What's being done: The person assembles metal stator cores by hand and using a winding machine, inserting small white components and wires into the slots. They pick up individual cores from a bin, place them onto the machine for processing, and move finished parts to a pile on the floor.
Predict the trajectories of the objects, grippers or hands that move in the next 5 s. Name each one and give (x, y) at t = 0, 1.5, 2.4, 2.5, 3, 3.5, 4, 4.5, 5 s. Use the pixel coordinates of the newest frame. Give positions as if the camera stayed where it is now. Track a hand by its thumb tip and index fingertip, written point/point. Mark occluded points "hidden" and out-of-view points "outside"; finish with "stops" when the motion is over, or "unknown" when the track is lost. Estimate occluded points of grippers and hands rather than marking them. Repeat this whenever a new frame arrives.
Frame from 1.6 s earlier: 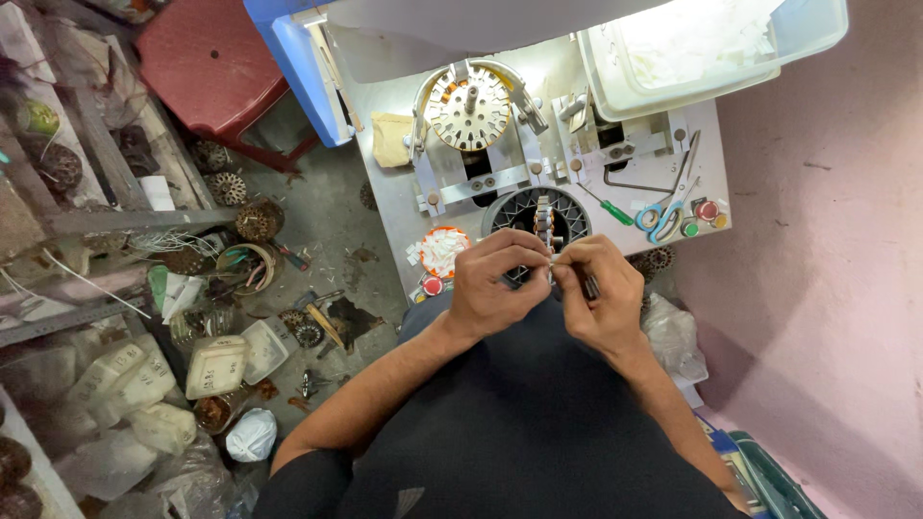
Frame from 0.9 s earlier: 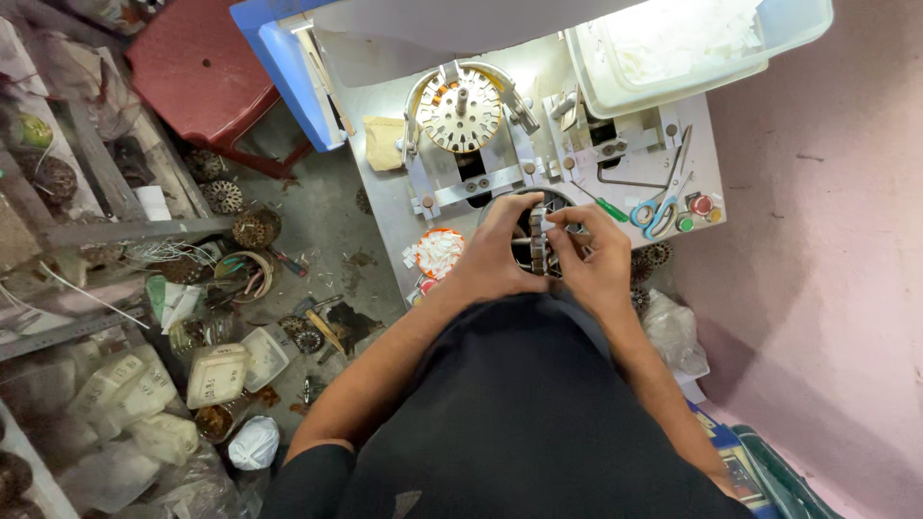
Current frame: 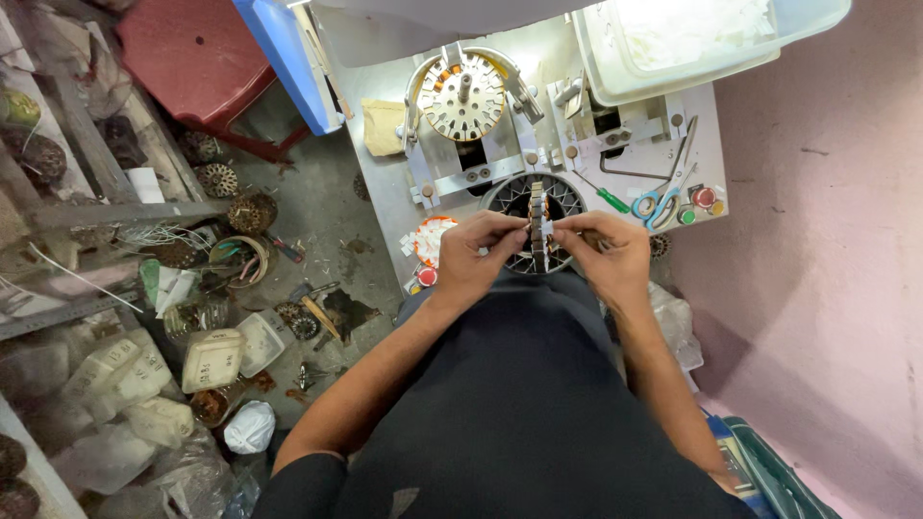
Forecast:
small white insulation piece: hidden (547, 255) (544, 243) (547, 233) (544, 217) (548, 221) (546, 225) (544, 229) hidden
left hand: (522, 236)/(523, 221) (545, 242)/(554, 238) (536, 247)/(538, 243) (539, 244)/(540, 226) (557, 274)/(539, 185) (549, 263)/(531, 190) (523, 226)/(527, 217) stops
right hand: (558, 234)/(560, 221) (562, 252)/(563, 242) (550, 249)/(551, 232) (552, 237)/(554, 221) (553, 222)/(553, 212) (553, 231)/(554, 212) (552, 227)/(555, 217) (550, 228)/(552, 220) (555, 238)/(547, 220)

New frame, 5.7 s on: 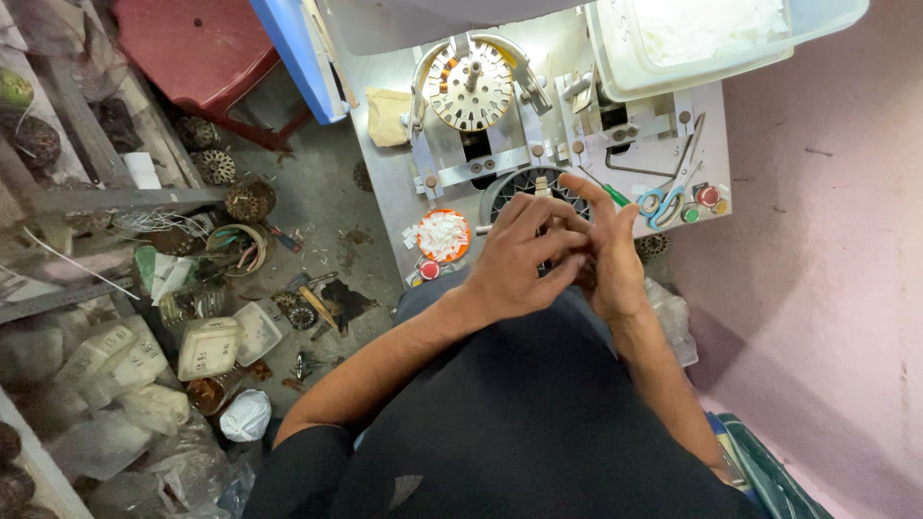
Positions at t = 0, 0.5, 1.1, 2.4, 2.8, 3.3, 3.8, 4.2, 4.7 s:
metal stator core with shaft: (542, 193) (542, 193) (542, 193) (541, 229) (542, 227) (540, 221) (541, 221) (539, 222) (539, 197)
small white insulation piece: hidden (553, 228) (571, 232) (548, 219) (549, 219) (550, 223) (548, 223) hidden hidden
left hand: (576, 257)/(577, 242) (548, 224)/(542, 211) (566, 241)/(562, 231) (559, 265)/(542, 187) (555, 269)/(543, 189) (527, 230)/(526, 217) (527, 230)/(529, 218) (536, 235)/(535, 216) (562, 270)/(564, 259)
right hand: (638, 204)/(569, 183) (569, 248)/(576, 222) (578, 240)/(584, 235) (555, 228)/(555, 217) (555, 225)/(557, 217) (560, 231)/(562, 217) (550, 232)/(554, 219) (578, 209)/(555, 204) (608, 204)/(553, 207)

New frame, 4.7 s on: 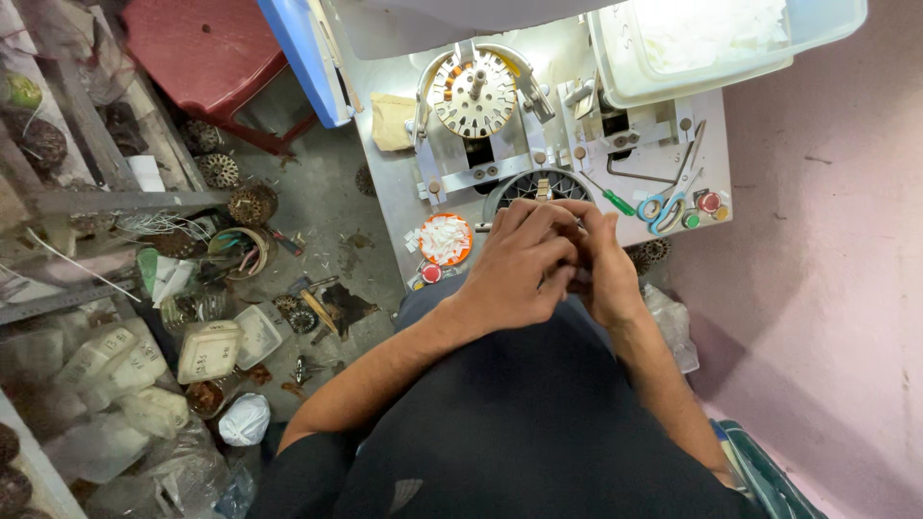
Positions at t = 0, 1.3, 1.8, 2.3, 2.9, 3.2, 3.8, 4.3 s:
metal stator core with shaft: (544, 192) (544, 192) (544, 220) (543, 230) (542, 234) (542, 234) (539, 213) (539, 213)
small white insulation piece: hidden (567, 241) (561, 212) (550, 216) (552, 223) (548, 222) hidden hidden
small white insulation piece: hidden hidden hidden hidden hidden hidden (580, 256) (563, 232)
left hand: (567, 273)/(569, 262) (560, 249)/(555, 241) (565, 261)/(545, 185) (557, 274)/(546, 185) (563, 282)/(545, 184) (564, 283)/(546, 185) (567, 255)/(561, 246) (548, 237)/(544, 229)
right hand: (614, 209)/(558, 210) (571, 247)/(576, 242) (569, 219)/(569, 203) (557, 226)/(558, 212) (561, 228)/(563, 215) (552, 229)/(556, 219) (616, 204)/(572, 198) (568, 237)/(575, 231)

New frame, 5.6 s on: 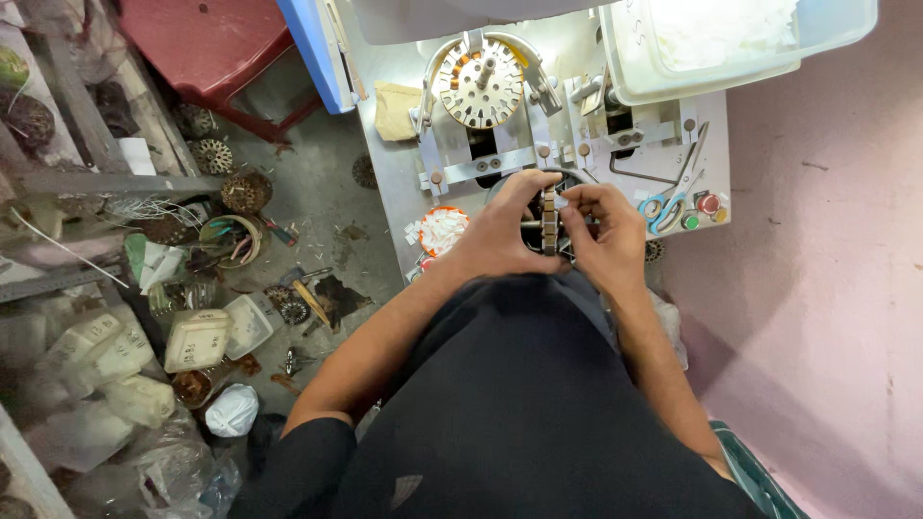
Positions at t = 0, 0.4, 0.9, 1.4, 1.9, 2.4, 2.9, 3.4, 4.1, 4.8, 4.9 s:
metal stator core with shaft: (549, 223) (551, 222) (549, 225) (551, 216) (549, 217) (544, 218) (549, 216) (555, 215) (557, 190) stops
left hand: (562, 263)/(556, 172) (561, 267)/(560, 182) (566, 269)/(556, 180) (552, 246)/(535, 205) (541, 232)/(538, 214) (536, 229)/(532, 214) (530, 243)/(536, 209) (541, 245)/(546, 203) (585, 268)/(585, 250) (556, 226)/(553, 209) (555, 228)/(553, 213)
right hand: (566, 208)/(569, 194) (566, 219)/(568, 213) (564, 225)/(564, 207) (568, 222)/(567, 212) (564, 221)/(564, 212) (559, 239)/(559, 215) (560, 244)/(561, 214) (599, 213)/(582, 186) (654, 200)/(588, 195) (574, 241)/(578, 234) (575, 236)/(580, 230)

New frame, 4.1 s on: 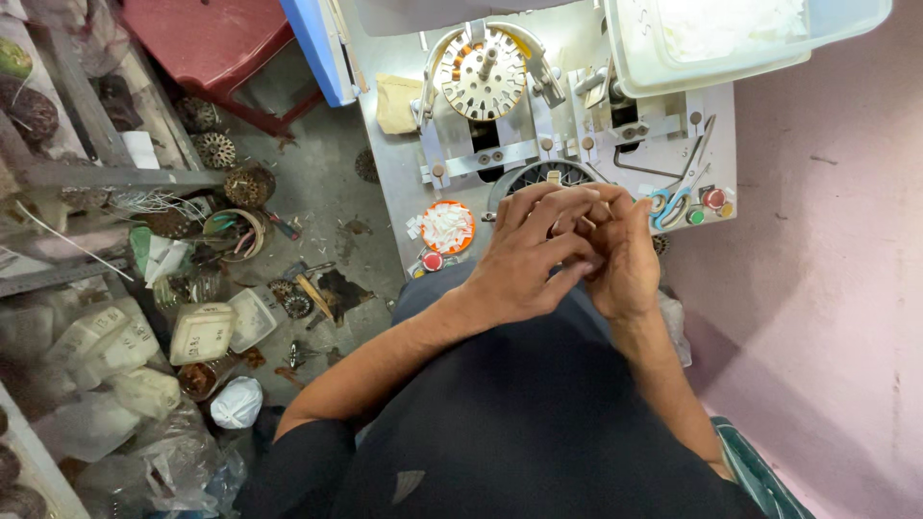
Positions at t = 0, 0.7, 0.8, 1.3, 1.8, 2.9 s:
metal stator core with shaft: (554, 180) (554, 180) (554, 180) (554, 180) (549, 214) (559, 229)
small white insulation piece: hidden (555, 240) (559, 239) (570, 233) (566, 212) (567, 215)
left hand: (583, 269)/(583, 252) (554, 227)/(552, 210) (554, 229)/(551, 215) (561, 243)/(557, 232) (562, 248)/(554, 197) (566, 280)/(563, 181)
right hand: (653, 201)/(587, 196) (572, 242)/(577, 235) (573, 238)/(578, 232) (576, 238)/(582, 234) (575, 220)/(579, 202) (576, 216)/(578, 211)

